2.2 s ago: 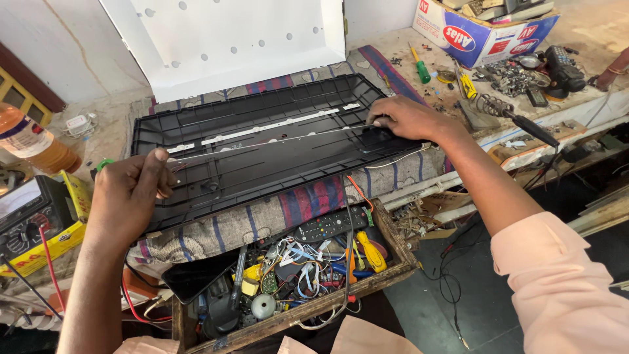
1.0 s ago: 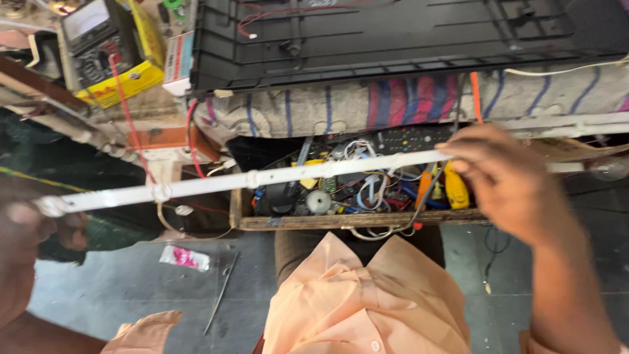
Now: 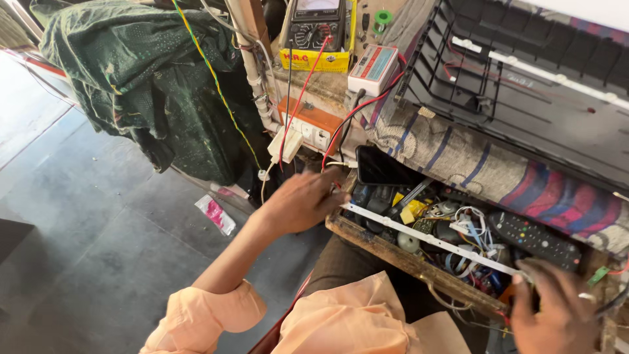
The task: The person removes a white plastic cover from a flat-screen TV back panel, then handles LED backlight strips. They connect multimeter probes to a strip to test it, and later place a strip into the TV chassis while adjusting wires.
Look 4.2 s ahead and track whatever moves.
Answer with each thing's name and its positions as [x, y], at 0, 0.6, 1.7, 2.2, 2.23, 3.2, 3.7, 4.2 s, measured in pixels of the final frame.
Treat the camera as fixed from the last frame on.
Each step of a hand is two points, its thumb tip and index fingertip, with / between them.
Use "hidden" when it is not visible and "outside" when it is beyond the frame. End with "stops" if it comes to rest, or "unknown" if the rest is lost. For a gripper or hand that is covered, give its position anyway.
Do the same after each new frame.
black power plug with cord: hidden hidden [302, 252] [300, 292] [297, 293] [237, 300] [263, 187] [303, 162]
left hand: [346, 194]/[337, 183] [317, 165]/[317, 164] [291, 229]/[300, 247] [300, 291]/[290, 300] [297, 295]/[291, 303] [247, 305]/[254, 292] [271, 193]/[267, 183] [307, 166]/[302, 144]
right hand: [521, 282]/[523, 273] [497, 271]/[497, 264] [312, 293]/[311, 281] [323, 278]/[316, 287] [324, 277]/[317, 286] [331, 269]/[327, 280] [329, 279]/[328, 270] [338, 279]/[340, 258]

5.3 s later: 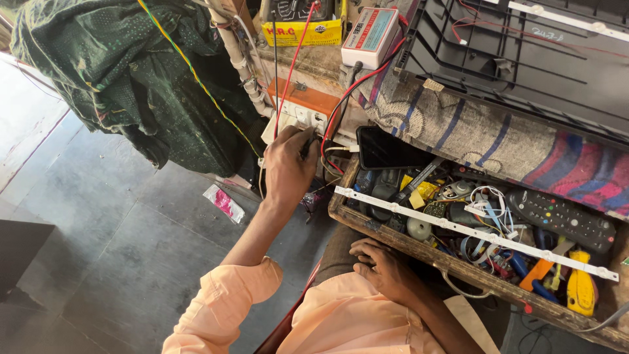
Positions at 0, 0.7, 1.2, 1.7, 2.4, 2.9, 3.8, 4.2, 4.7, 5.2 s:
test probe with red lead: hidden hidden hidden hidden hidden hidden [411, 282] [414, 257] [391, 268] [394, 217]
test probe with black lead: hidden hidden hidden hidden hidden hidden hidden [405, 282] [394, 297] [301, 238]
left hand: [313, 142]/[312, 127] [314, 136]/[305, 121] [318, 136]/[308, 124] [337, 190]/[341, 179] [330, 204]/[336, 196] [340, 235]/[330, 244] [299, 207]/[286, 221] [353, 253]/[347, 235] [376, 283]/[375, 265] [321, 216]/[317, 194]
right hand: [355, 268]/[353, 253] [357, 267]/[355, 255] [357, 267]/[355, 258] [365, 259]/[361, 247] [369, 259]/[372, 248] [349, 283]/[344, 243] [411, 310]/[411, 280] [449, 298]/[453, 279] [423, 336]/[426, 313] [421, 256]/[425, 239]

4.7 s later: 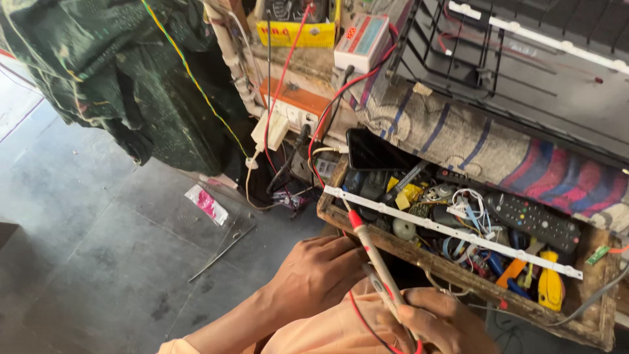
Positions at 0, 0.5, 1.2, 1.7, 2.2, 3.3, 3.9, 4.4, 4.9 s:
test probe with red lead: [378, 264] [385, 212] [391, 209] [381, 206] [376, 215] [378, 219] [377, 220] [374, 221] [352, 250]
test probe with black lead: [381, 291] [293, 230] [297, 228] [298, 226] [298, 224] [293, 221] [297, 223] [298, 225] [300, 230]
left hand: [364, 276]/[365, 258] [314, 209]/[311, 188] [321, 214]/[322, 196] [320, 212]/[322, 197] [319, 211]/[322, 197] [319, 208]/[321, 198] [319, 210]/[322, 199] [319, 213]/[321, 201] [319, 216]/[323, 202]
right hand: [407, 331]/[411, 306] [409, 250]/[414, 234] [376, 203]/[377, 176] [354, 197]/[354, 182] [353, 204]/[352, 188] [353, 209]/[350, 194] [351, 211]/[351, 199] [349, 212]/[347, 199] [342, 232]/[340, 209]

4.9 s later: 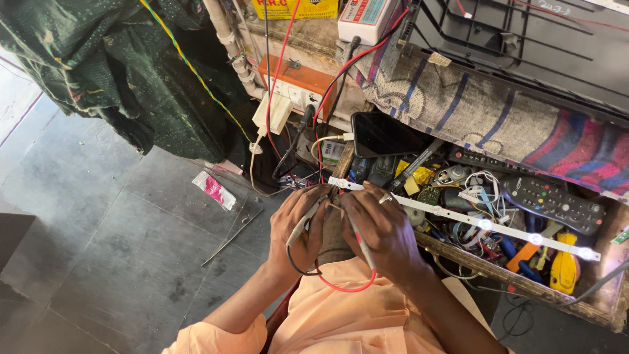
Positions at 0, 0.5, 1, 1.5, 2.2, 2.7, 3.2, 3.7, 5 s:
test probe with red lead: [360, 239] [352, 239] [341, 234] [346, 238] [349, 239] [346, 239] [347, 240] [348, 240] [344, 236]
test probe with black lead: [303, 222] [306, 221] [305, 219] [309, 216] [315, 214] [313, 221] [315, 222] [312, 218] [310, 223]
left hand: [322, 205]/[325, 190] [326, 204]/[328, 189] [326, 197]/[325, 184] [331, 190]/[331, 184] [334, 192]/[334, 185] stops
right hand: [348, 220]/[344, 196] [343, 220]/[344, 194] [340, 234]/[343, 195] [346, 219]/[349, 188] [349, 223]/[353, 189] stops

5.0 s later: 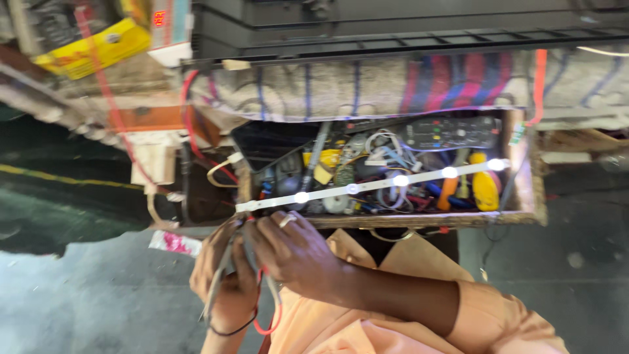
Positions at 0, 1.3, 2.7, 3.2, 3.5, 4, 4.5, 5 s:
test probe with red lead: [263, 270] [275, 274] [287, 271] [331, 306] hidden outside outside outside
test probe with black lead: [218, 276] [225, 285] [221, 287] outside outside outside outside outside
left hand: [235, 237]/[232, 223] [239, 252]/[232, 235] [232, 256]/[227, 238] [107, 280]/[75, 250] outside outside outside outside
right hand: [268, 258]/[253, 223] [273, 261]/[257, 229] [266, 250]/[255, 233] [285, 271]/[277, 255] unknown

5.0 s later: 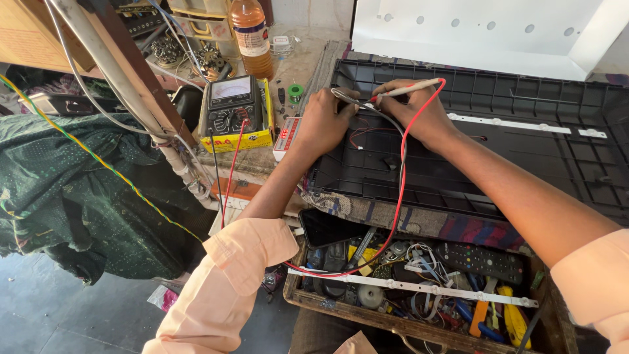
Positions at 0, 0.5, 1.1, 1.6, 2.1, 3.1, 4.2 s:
test probe with red lead: [406, 89] [403, 91] [401, 93] [394, 95] stops

